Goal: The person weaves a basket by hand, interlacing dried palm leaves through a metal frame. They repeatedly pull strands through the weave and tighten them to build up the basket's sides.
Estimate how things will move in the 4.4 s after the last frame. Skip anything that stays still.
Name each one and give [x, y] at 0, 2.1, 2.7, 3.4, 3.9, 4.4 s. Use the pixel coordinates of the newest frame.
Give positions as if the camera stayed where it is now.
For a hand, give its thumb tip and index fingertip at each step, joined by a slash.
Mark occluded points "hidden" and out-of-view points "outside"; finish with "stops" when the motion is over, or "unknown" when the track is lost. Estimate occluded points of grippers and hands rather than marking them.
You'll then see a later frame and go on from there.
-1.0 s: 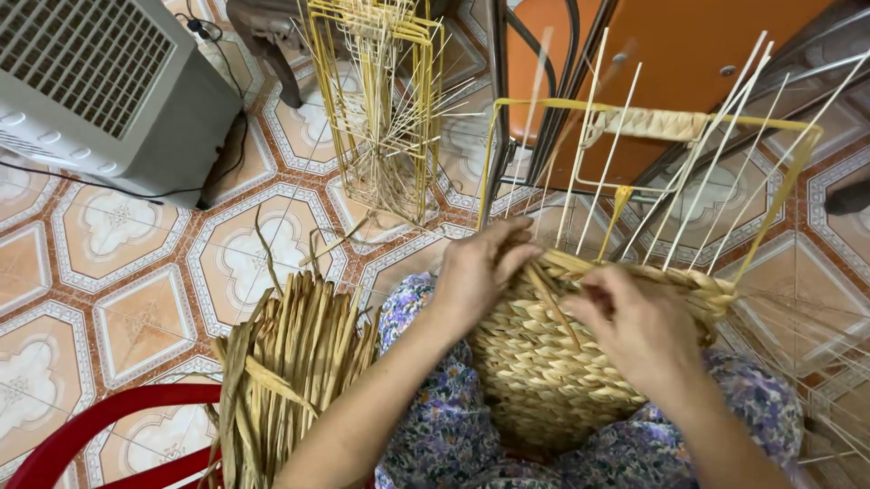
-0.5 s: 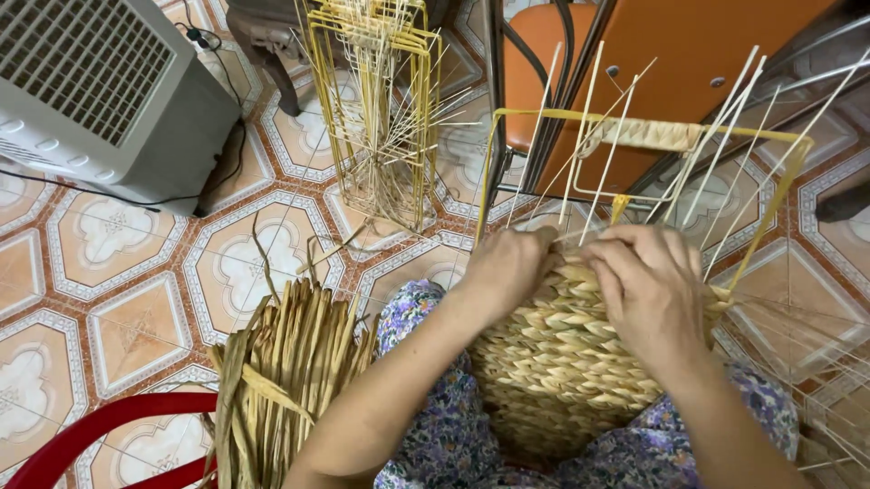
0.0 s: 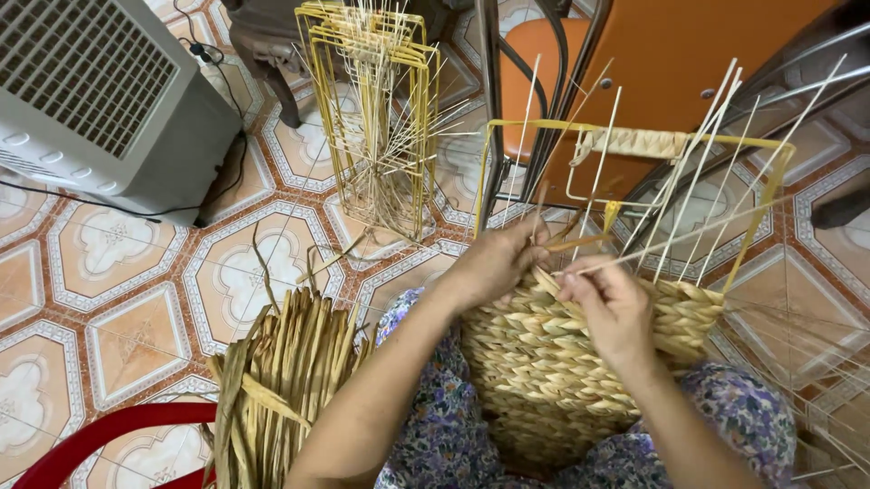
woven basket on yellow metal frame: [571, 333] [572, 323] [609, 321] [608, 328] [594, 333] [584, 333]
dried palm leaf strand: [275, 402] [278, 379] [560, 343] [637, 305] [712, 317] [723, 302]
left hand: [547, 252]/[541, 244] [295, 396]/[291, 381] [514, 446]/[541, 410] [543, 296]/[552, 278] [555, 268]/[555, 260] [565, 259]/[558, 250]
right hand: [572, 275]/[570, 272] [671, 343]/[662, 337] [567, 323]/[543, 296] [868, 341]/[845, 333] [592, 276]/[597, 268] [573, 277]/[583, 261]

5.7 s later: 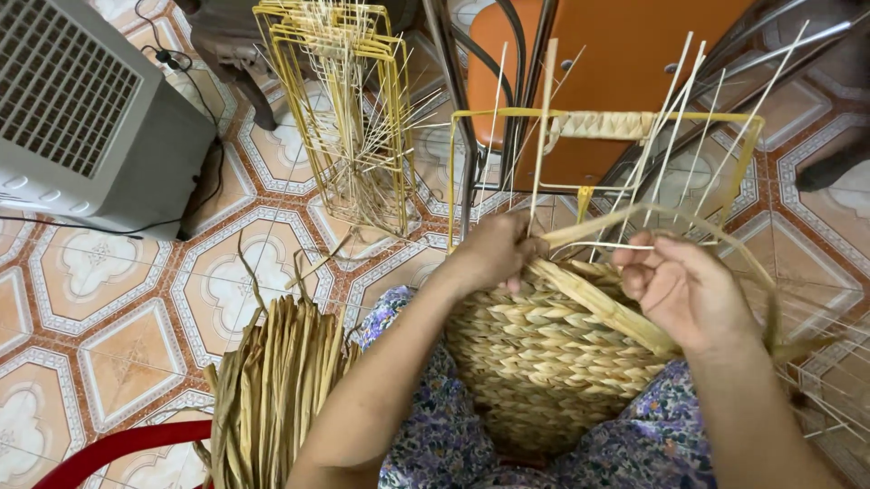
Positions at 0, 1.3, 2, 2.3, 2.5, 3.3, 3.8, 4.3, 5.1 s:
dried palm leaf strand: [632, 213] [725, 283] [653, 173] [674, 203] [678, 177] [599, 231] [714, 274] [693, 286] hidden
left hand: [543, 245]/[537, 247] [573, 275]/[578, 261] [564, 251]/[543, 252] [579, 235]/[553, 234] [564, 252]/[562, 252] [552, 232]/[548, 226] [544, 222]/[546, 227] [548, 243]/[559, 230] [582, 259]/[575, 250]
right hand: [656, 238]/[638, 240] [591, 270]/[585, 242] [573, 239]/[574, 222] [601, 238]/[595, 217] [590, 234]/[587, 213] [646, 247]/[630, 248] [722, 262]/[704, 260] [725, 315]/[716, 304] [616, 262]/[616, 258]

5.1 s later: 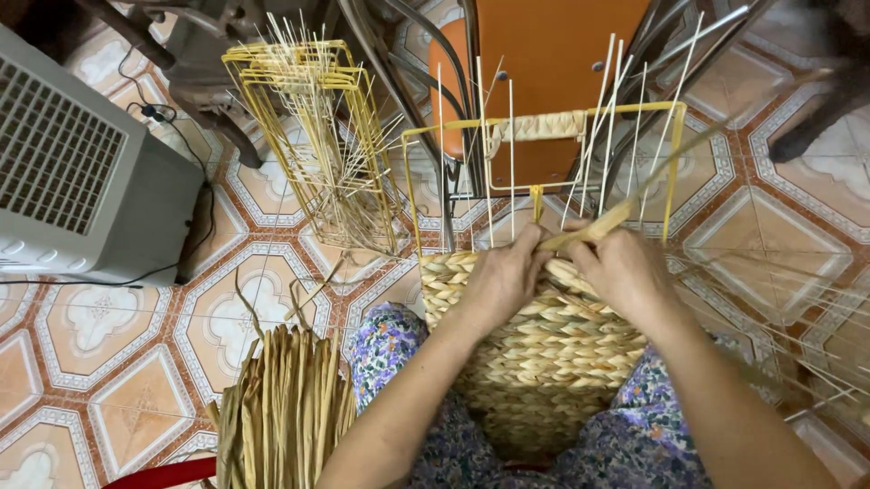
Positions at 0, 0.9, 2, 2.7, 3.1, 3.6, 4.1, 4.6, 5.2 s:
left hand: [543, 251]/[535, 243] [546, 258]/[544, 249] [554, 236]/[554, 236] [563, 251]/[555, 245] [570, 249]/[569, 244] [567, 245]/[574, 248] [583, 251]/[583, 244] [586, 249]/[574, 246] [586, 243]/[582, 241]
right hand: [578, 249]/[579, 245] [637, 266]/[635, 257] [592, 312]/[598, 306] [597, 240]/[587, 224] [645, 258]/[621, 247] [647, 281]/[666, 295] [628, 289]/[627, 286] [599, 229]/[604, 225] [645, 247]/[647, 215]

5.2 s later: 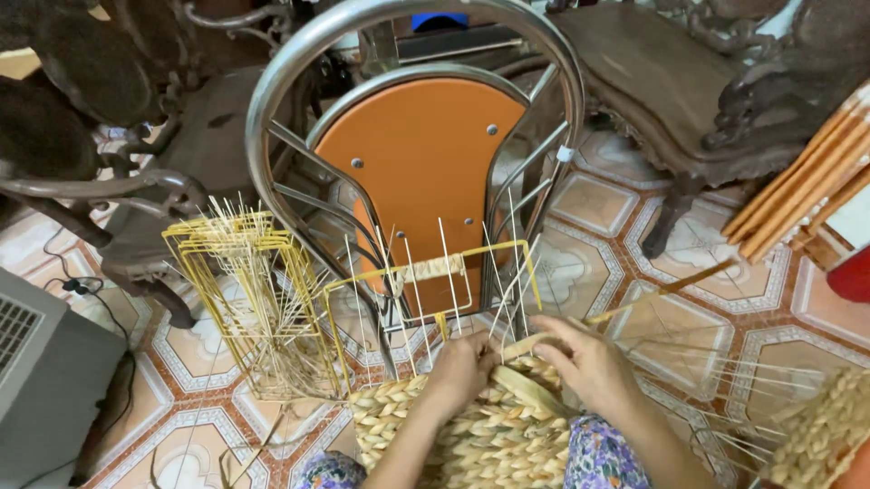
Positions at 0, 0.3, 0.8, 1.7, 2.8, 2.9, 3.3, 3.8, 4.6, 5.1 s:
woven basket on yellow metal frame: [469, 421] [471, 443] [469, 433] [472, 436] [470, 430] stops
left hand: [496, 352]/[493, 350] [494, 356]/[497, 355] [499, 347]/[497, 339] [511, 355]/[498, 356] [523, 342]/[530, 346] [516, 341]/[519, 337] [519, 340]/[522, 335] [529, 346]/[519, 350] [540, 349]/[545, 345] [518, 350]/[516, 341]
right hand: [537, 349]/[533, 322] [551, 365]/[557, 363] [537, 399]/[537, 389] [537, 354]/[531, 331] [574, 364]/[576, 359] [578, 361]/[582, 355] [548, 402]/[551, 393] [553, 347]/[550, 342] [577, 353]/[574, 341] [600, 356]/[595, 346]

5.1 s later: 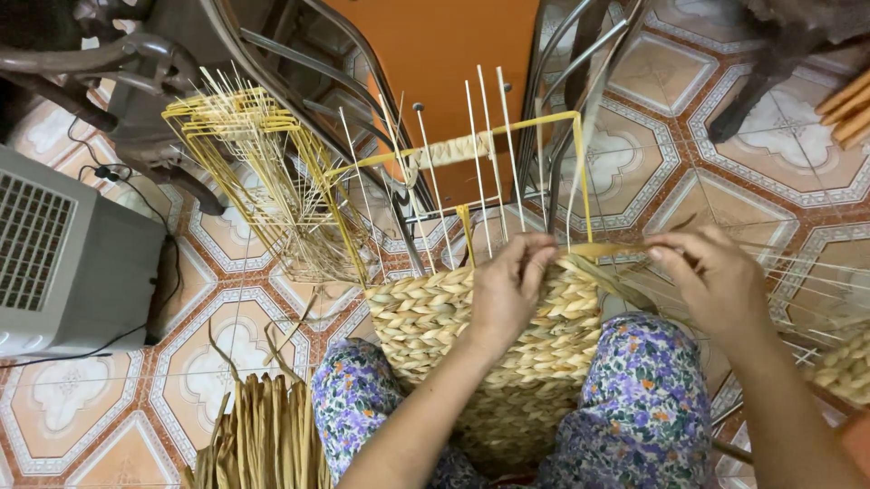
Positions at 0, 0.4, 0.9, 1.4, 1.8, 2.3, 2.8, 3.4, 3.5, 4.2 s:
left hand: [550, 250]/[548, 240] [579, 239]/[573, 245] [580, 230]/[569, 238] [589, 237]/[588, 236] [582, 227]/[573, 215] [590, 215]/[585, 237] [584, 246]/[568, 227] [574, 230]/[564, 233] [568, 248]/[556, 249] [560, 237]/[562, 217]
right hand: [648, 258]/[643, 246] [628, 252]/[638, 242] [628, 200]/[618, 183] [617, 207]/[609, 206] [689, 209]/[692, 194] [621, 267]/[614, 253] [600, 237]/[597, 223] [597, 255]/[594, 248] [614, 249]/[610, 230] [583, 226]/[580, 216]

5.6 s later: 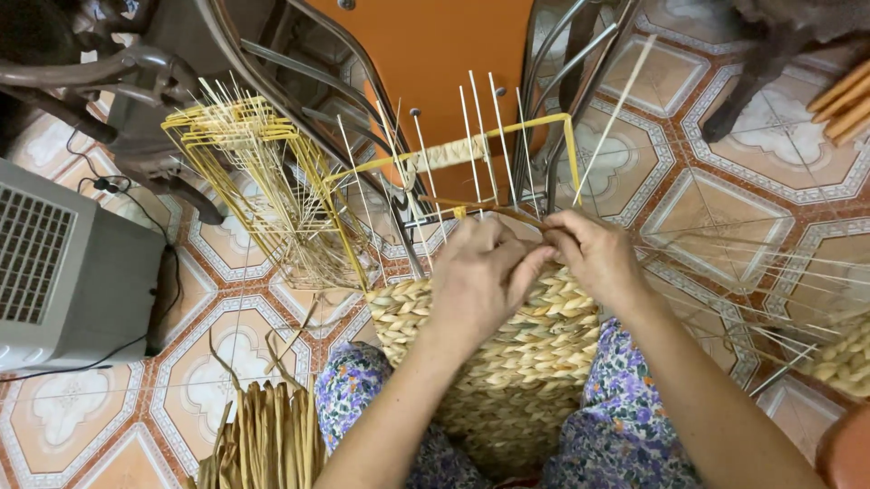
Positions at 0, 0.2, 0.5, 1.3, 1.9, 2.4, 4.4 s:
woven basket on yellow metal frame: [489, 329] [491, 328] [491, 330] [489, 328] [498, 325] [499, 326] [512, 287]
left hand: [539, 252]/[528, 241] [541, 235]/[543, 223] [549, 252]/[547, 234] [353, 285]/[345, 267] [369, 293]/[393, 286] [368, 308]/[383, 296] [326, 418]/[316, 426]
right hand: [551, 233]/[548, 223] [560, 233]/[557, 222] [560, 244]/[547, 241] [590, 217]/[566, 219] [593, 225]/[569, 229] [585, 232]/[567, 231] [570, 233]/[559, 230]

